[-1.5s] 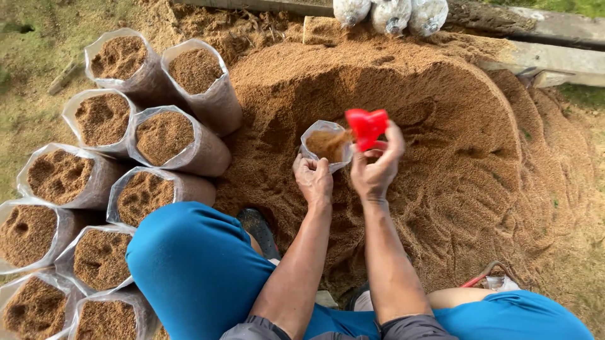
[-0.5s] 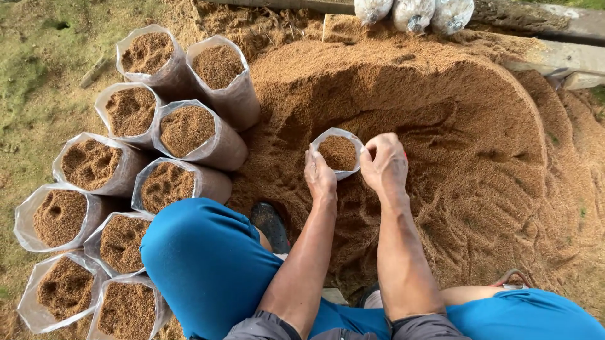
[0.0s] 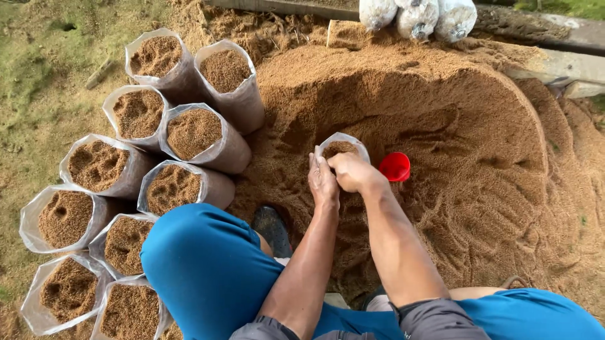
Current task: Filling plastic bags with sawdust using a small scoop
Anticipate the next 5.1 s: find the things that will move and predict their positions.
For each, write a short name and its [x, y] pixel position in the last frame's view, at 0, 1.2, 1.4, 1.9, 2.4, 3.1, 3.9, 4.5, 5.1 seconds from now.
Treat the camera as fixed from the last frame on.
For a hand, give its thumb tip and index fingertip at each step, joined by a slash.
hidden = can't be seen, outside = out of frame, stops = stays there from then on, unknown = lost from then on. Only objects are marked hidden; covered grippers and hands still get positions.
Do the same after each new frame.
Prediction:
red plastic funnel-shaped scoop: [395, 167] [395, 167] [395, 167] [395, 167] [395, 167] [395, 167] [395, 167] [438, 128] [388, 129]
clear plastic bag of sawdust: [342, 152] [341, 152] [338, 150] [337, 151] [343, 156] [336, 164] [335, 155] stops
left hand: [319, 158]/[317, 146] [319, 158]/[317, 146] [318, 157]/[315, 148] [326, 157]/[308, 149] [320, 163]/[315, 154] [321, 163]/[308, 158] [312, 164]/[305, 156] [321, 156]/[299, 161] [315, 158]/[301, 153]
right hand: [343, 172]/[331, 173] [330, 160]/[325, 162] [330, 163]/[326, 164] [337, 163]/[329, 147] [336, 161]/[331, 165] [357, 150]/[353, 146] [394, 147]/[405, 138] [439, 138]/[448, 135] [376, 145]/[387, 125]

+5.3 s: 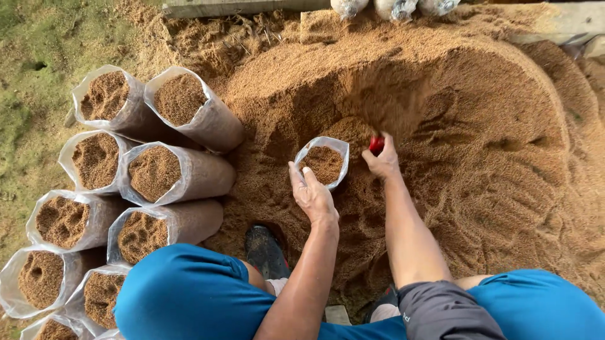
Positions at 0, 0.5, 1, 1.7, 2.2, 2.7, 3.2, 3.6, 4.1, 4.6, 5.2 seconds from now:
red plastic funnel-shaped scoop: [376, 144] [385, 150] [343, 155] [405, 162] [410, 166] stops
left hand: [303, 169]/[289, 162] [308, 161]/[295, 154] [304, 154]/[298, 149] [306, 168]/[292, 154] [298, 163]/[296, 155] [304, 164]/[302, 153] [299, 165]/[298, 155] [303, 162]/[301, 152] [302, 164]/[302, 153] [300, 167]/[298, 161] [310, 166]/[299, 155]
right hand: [363, 150]/[378, 131] [387, 140]/[388, 135] [331, 162]/[356, 126] [370, 149]/[391, 147] [346, 160]/[344, 156] [340, 187]/[317, 164] [343, 177]/[332, 179] [340, 191]/[320, 173] [337, 193]/[316, 170] [343, 188]/[337, 186] [342, 174]/[337, 183]

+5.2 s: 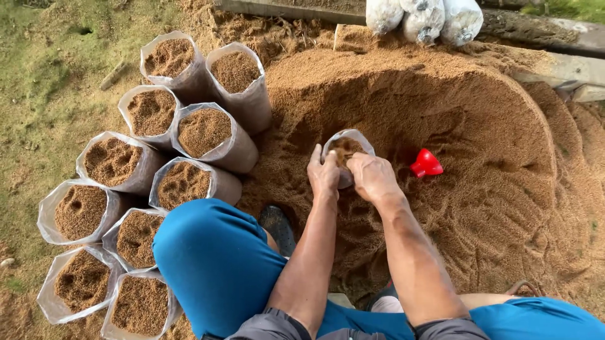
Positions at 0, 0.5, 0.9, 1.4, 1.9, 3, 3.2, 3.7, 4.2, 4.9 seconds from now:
red plastic funnel-shaped scoop: [426, 163] [426, 163] [426, 163] [426, 163] [423, 159] [417, 134] [397, 144] [408, 139] [369, 140] [409, 159]
right hand: [358, 167]/[353, 174] [349, 176]/[334, 155] [356, 173]/[344, 172] [353, 177]/[339, 165] [436, 143]/[442, 151] [405, 144]/[420, 131] [388, 150]/[398, 140] [410, 145]/[413, 140] [360, 152]/[388, 132] [395, 149]/[413, 150]

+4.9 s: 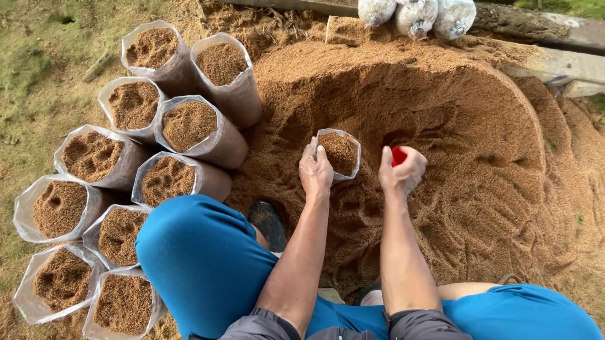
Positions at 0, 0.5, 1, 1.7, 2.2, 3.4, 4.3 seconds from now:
red plastic funnel-shaped scoop: [399, 156] [411, 158] stops
left hand: [320, 149]/[314, 138] [312, 148]/[311, 138] [316, 149]/[308, 146] [326, 150]/[314, 140] [330, 150]/[329, 140] [322, 166]/[313, 159] [309, 149]/[312, 146]
right hand: [385, 146]/[404, 147] [353, 151]/[354, 136] [335, 185]/[325, 160] [329, 190]/[324, 164] [320, 194]/[321, 166] [361, 153]/[362, 150] [322, 163]/[323, 170]

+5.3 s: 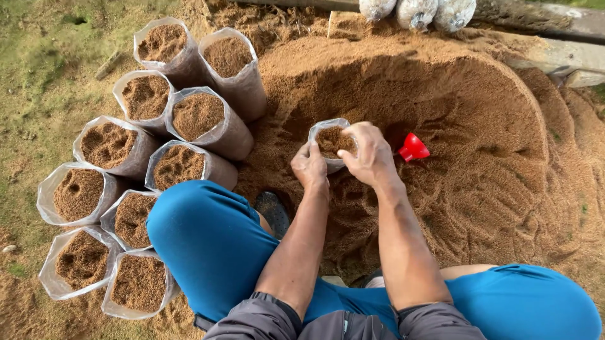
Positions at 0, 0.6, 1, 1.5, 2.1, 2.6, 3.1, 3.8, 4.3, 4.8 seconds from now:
red plastic funnel-shaped scoop: [414, 147] [414, 147] [414, 147] [414, 147] [414, 147] [414, 147] [409, 145] [391, 139] [380, 154] [397, 129]
clear plastic bag of sawdust: [333, 144] [328, 139] [330, 144] [332, 147] [330, 146] [331, 141] [325, 143] [327, 140] [336, 133] [337, 128]
left hand: [314, 143]/[313, 141] [312, 141]/[307, 139] [318, 157]/[311, 153] [311, 150]/[307, 143] [311, 138]/[309, 128] [319, 140]/[301, 136] [318, 140]/[296, 145] [321, 144]/[298, 140] [331, 139]/[305, 134] [330, 137]/[309, 124]
right hand: [346, 151]/[347, 138] [334, 152]/[332, 144] [341, 142]/[349, 138] [350, 148]/[355, 142] [334, 169]/[332, 159] [333, 155]/[332, 154] [420, 136]/[422, 154] [396, 142]/[407, 143] [371, 157]/[382, 154] [395, 132]/[396, 129]

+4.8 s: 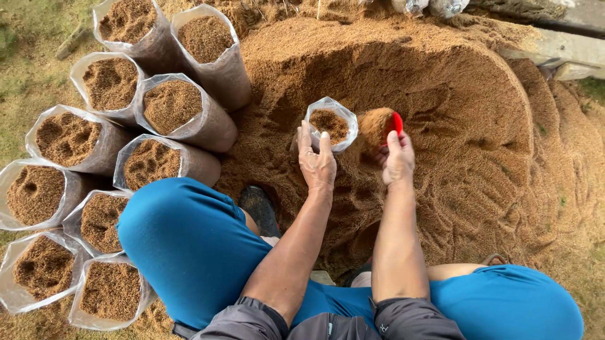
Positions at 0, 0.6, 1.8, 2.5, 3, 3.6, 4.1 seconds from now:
red plastic funnel-shaped scoop: [393, 127] [350, 112] [387, 165] stops
clear plastic bag of sawdust: [331, 126] [327, 127] [326, 148] [324, 150] [320, 142] stops
left hand: [324, 134]/[302, 120] [310, 131]/[303, 123] [304, 154]/[303, 145] [298, 140]/[299, 127] [312, 158]/[306, 139] [305, 138]/[305, 130] [302, 134]/[299, 122]
right hand: [392, 130]/[392, 127] [345, 124]/[375, 101] [346, 139]/[342, 132] [342, 135]/[341, 136] [334, 148]/[341, 130] [338, 130]/[342, 125] [327, 162]/[312, 145]

